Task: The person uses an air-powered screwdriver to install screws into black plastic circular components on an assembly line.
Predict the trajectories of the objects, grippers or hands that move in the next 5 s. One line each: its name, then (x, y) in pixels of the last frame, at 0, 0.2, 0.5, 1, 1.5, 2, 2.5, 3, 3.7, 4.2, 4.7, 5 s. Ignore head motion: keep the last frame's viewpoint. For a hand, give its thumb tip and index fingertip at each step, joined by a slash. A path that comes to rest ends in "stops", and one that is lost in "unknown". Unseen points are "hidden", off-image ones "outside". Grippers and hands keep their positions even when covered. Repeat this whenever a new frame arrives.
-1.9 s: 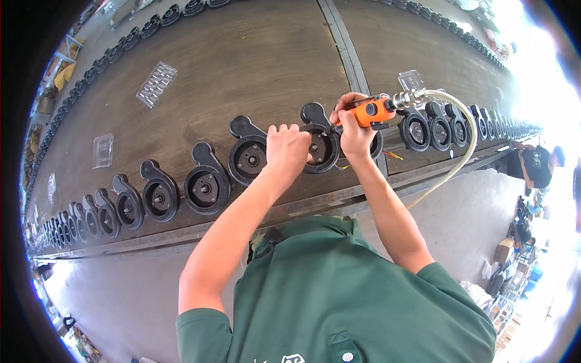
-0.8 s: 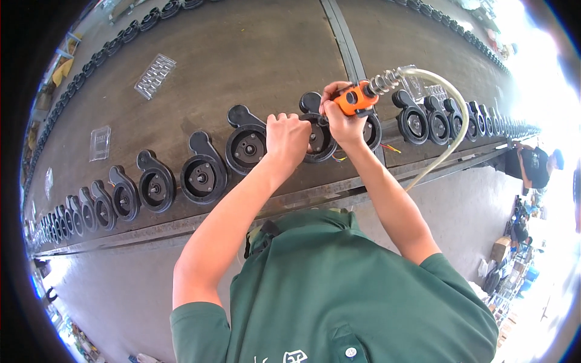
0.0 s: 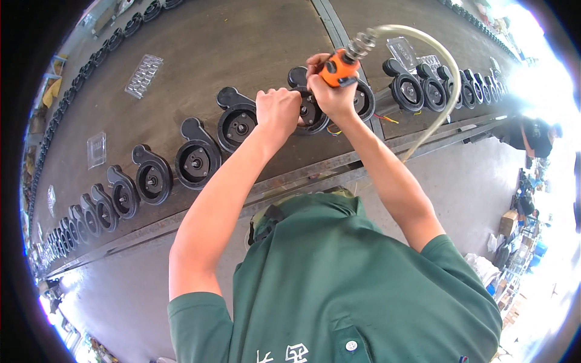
orange pneumatic screwdriver: (339, 69) (359, 87) (360, 92) (346, 98) (345, 78) (333, 72) (333, 73) (329, 75) (328, 74) (313, 79) (307, 74) (331, 92)
left hand: (298, 121)/(290, 109) (295, 120)/(289, 110) (297, 120)/(290, 108) (298, 119)/(291, 107) (306, 140)/(291, 132) (297, 120)/(289, 115) stops
right hand: (312, 74)/(314, 65) (325, 90)/(326, 78) (328, 95)/(327, 84) (315, 104)/(316, 91) (311, 84)/(310, 70) (304, 83)/(299, 68) (303, 83)/(298, 69) (300, 85)/(296, 72) (298, 84)/(295, 72) (287, 92)/(284, 82) (280, 88)/(278, 78) (296, 96)/(293, 82)

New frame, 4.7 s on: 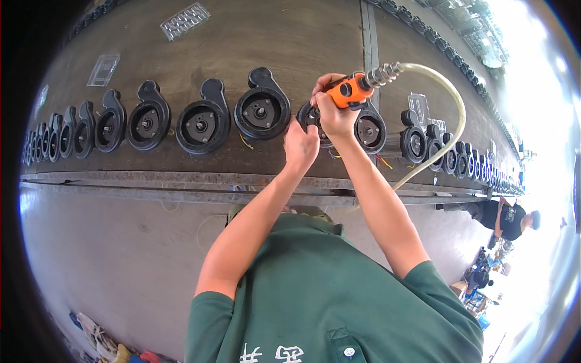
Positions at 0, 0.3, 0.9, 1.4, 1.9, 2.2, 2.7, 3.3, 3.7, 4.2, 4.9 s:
orange pneumatic screwdriver: (349, 91) (362, 116) (383, 128) (363, 127) (391, 123) (388, 101) (381, 104) (373, 98) (365, 85) (363, 80) (449, 159)
left hand: (311, 127)/(303, 122) (310, 128)/(303, 121) (308, 126)/(303, 118) (308, 127)/(302, 118) (312, 126)/(306, 118) (320, 134)/(308, 123) (320, 135)/(306, 122) (319, 130)/(306, 117) (313, 130)/(303, 114) (311, 129)/(302, 115) (353, 131)/(361, 120)
right hand: (319, 92)/(321, 82) (329, 105)/(333, 92) (355, 121)/(357, 107) (332, 124)/(337, 116) (359, 111)/(365, 96) (361, 95)/(365, 82) (353, 98)/(357, 87) (344, 99)/(346, 86) (340, 97)/(335, 83) (343, 90)/(341, 80) (435, 145)/(440, 138)

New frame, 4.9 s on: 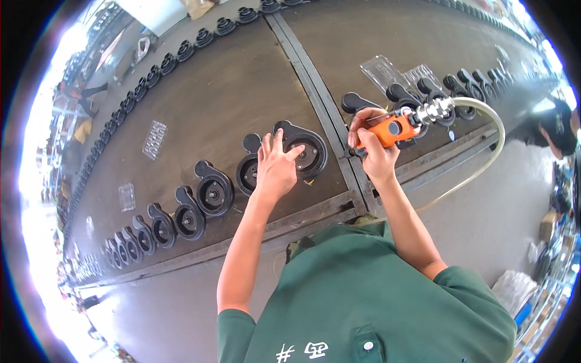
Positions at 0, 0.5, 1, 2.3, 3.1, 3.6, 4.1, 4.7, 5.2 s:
orange pneumatic screwdriver: (392, 130) (359, 122) (334, 121) (310, 105) (340, 117) (336, 122) (343, 119) (344, 118) (331, 133)
left hand: (294, 161)/(297, 145) (302, 169)/(295, 145) (306, 168)/(297, 153) stops
right hand: (361, 129)/(362, 115) (328, 130)/(328, 116) (310, 131)/(309, 120) (290, 120)/(287, 113) (313, 132)/(313, 121) (311, 137)/(310, 127) (318, 132)/(316, 120) (319, 130)/(317, 119) (309, 147)/(306, 136)

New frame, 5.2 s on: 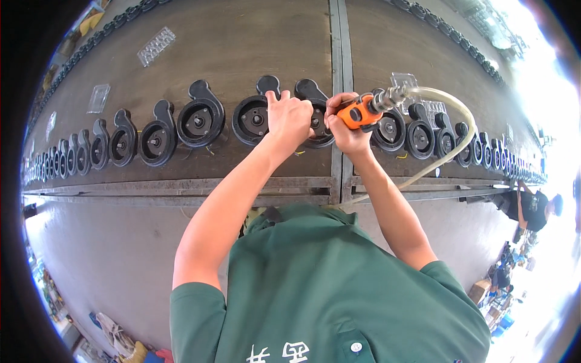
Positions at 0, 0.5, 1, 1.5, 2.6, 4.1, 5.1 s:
orange pneumatic screwdriver: (360, 113) (366, 111) (354, 93) (345, 96) (333, 94) (366, 117) (365, 81)
left hand: (308, 132)/(305, 116) (312, 148)/(292, 129) (310, 131)/(309, 130) (311, 132)/(308, 128) (311, 128)/(308, 127) (311, 131)/(308, 126) (325, 133)/(311, 123)
right hand: (331, 115)/(333, 103) (334, 113)/(339, 102) (325, 96)/(326, 81) (313, 102)/(314, 88) (304, 100)/(305, 83) (335, 119)/(337, 105) (337, 83)/(338, 70)

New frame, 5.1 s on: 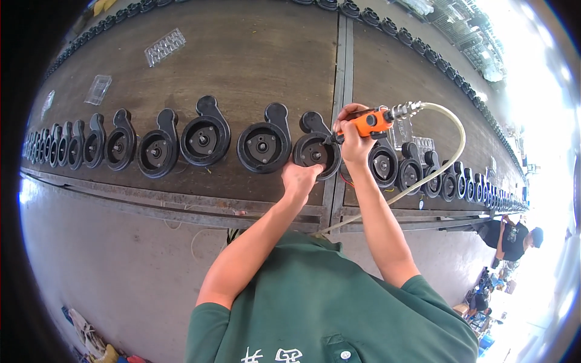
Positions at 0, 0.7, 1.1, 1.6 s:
orange pneumatic screwdriver: (370, 123) (465, 210) (493, 234) (486, 205)
left hand: (322, 165)/(309, 153) (321, 188)/(311, 184) (374, 183)/(375, 174) (366, 172)/(368, 153)
right hand: (344, 121)/(347, 109) (441, 178)/(459, 162) (482, 220)/(491, 209) (474, 199)/(478, 184)

